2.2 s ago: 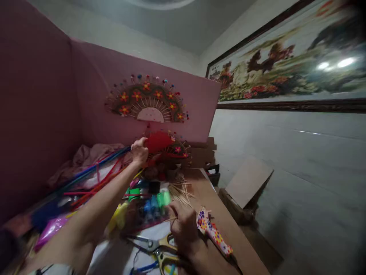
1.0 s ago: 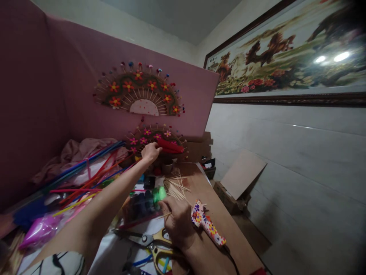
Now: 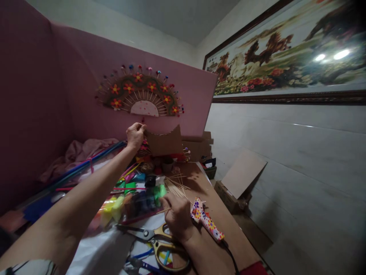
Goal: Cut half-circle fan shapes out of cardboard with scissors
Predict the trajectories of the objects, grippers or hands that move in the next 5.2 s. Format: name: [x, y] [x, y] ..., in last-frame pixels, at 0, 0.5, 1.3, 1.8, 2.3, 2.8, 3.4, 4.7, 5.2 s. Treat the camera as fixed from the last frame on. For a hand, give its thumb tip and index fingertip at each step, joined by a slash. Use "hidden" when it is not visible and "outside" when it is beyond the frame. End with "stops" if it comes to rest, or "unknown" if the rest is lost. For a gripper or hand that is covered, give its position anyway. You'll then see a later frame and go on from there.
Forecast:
cardboard piece with curved cutout: [165, 143] [156, 137] [149, 185] [90, 177] [58, 197] outside outside hidden [52, 252]
clear pack of colorful clay: [133, 205] [133, 205] [133, 205] [133, 205] [133, 205] [107, 218] [72, 235] hidden hidden
left hand: [146, 126]/[145, 129] [125, 123]/[123, 128] [128, 189]/[129, 183] [73, 186]/[63, 182] [35, 205]/[42, 202] outside outside unknown
right hand: [162, 198]/[163, 203] [165, 197]/[164, 202] [172, 191]/[171, 192] [164, 198]/[162, 206] [158, 217]/[151, 220] unknown

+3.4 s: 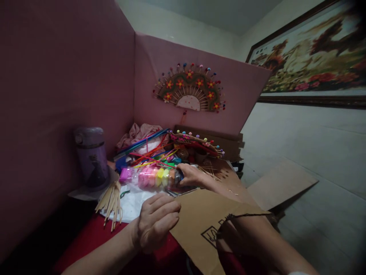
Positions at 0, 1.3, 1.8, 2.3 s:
cardboard piece with curved cutout: [206, 222] hidden [155, 173] [132, 156]
clear pack of colorful clay: [152, 177] hidden hidden [117, 128]

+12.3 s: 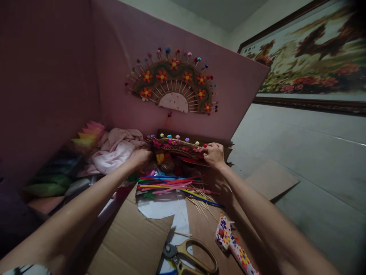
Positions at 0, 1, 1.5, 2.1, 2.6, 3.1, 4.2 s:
craft fan with pink flowers and pom-poms: [178, 147] [186, 137] [185, 144] [184, 140] [187, 130] [190, 122] [202, 115]
long cardboard strip: [192, 155] [192, 155] [192, 155] [192, 155] [192, 155] [203, 149] [205, 154]
small half-circle cardboard piece: hidden [153, 143] [153, 160] [153, 182] [157, 182] stops
left hand: [151, 158]/[152, 158] [146, 142]/[150, 139] unknown
right hand: [205, 152]/[200, 150] [215, 143]/[210, 142] [204, 141]/[202, 140] [210, 138]/[205, 138] [221, 133]/[215, 134] [231, 129]/[223, 128] [243, 128]/[234, 127]

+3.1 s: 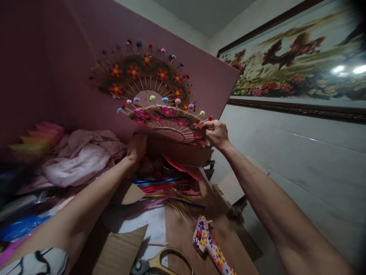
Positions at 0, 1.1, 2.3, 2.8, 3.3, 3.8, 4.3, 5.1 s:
craft fan with pink flowers and pom-poms: [167, 122] [178, 115] [180, 115] [177, 116] [178, 116] [178, 116] [173, 127] [164, 139]
long cardboard strip: [176, 151] [178, 156] [179, 150] [177, 149] [175, 148] [176, 149] [177, 157] [173, 159]
left hand: [147, 145]/[148, 138] [143, 139]/[144, 139] [150, 138]/[150, 133] [151, 135]/[150, 133] [148, 137]/[152, 136] [150, 144]/[151, 139] [146, 150]/[146, 148] [143, 151]/[142, 151]
right hand: [206, 129]/[200, 128] [216, 128]/[209, 127] [217, 125]/[211, 126] [215, 126]/[209, 126] [214, 127]/[209, 128] [215, 126]/[210, 128] [207, 130]/[202, 129] [188, 137]/[186, 135]

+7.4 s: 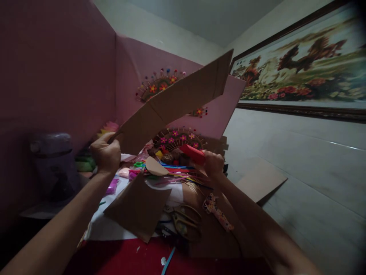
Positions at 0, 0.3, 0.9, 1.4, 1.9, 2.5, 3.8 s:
red paper sheets: [193, 154] [185, 146] [175, 142] [178, 140] [179, 143] [174, 151] [177, 148]
long cardboard strip: [174, 103] [160, 97] [151, 107] [150, 113] [152, 114] [150, 108] [151, 113]
left hand: [122, 136]/[122, 135] [109, 146]/[109, 146] [108, 154]/[108, 154] [110, 154]/[110, 155] stops
right hand: [197, 158]/[203, 155] [197, 140]/[194, 138] [183, 136]/[180, 135] [187, 134]/[185, 133] [193, 143]/[191, 131] [186, 148]/[184, 143] [188, 137]/[185, 132]

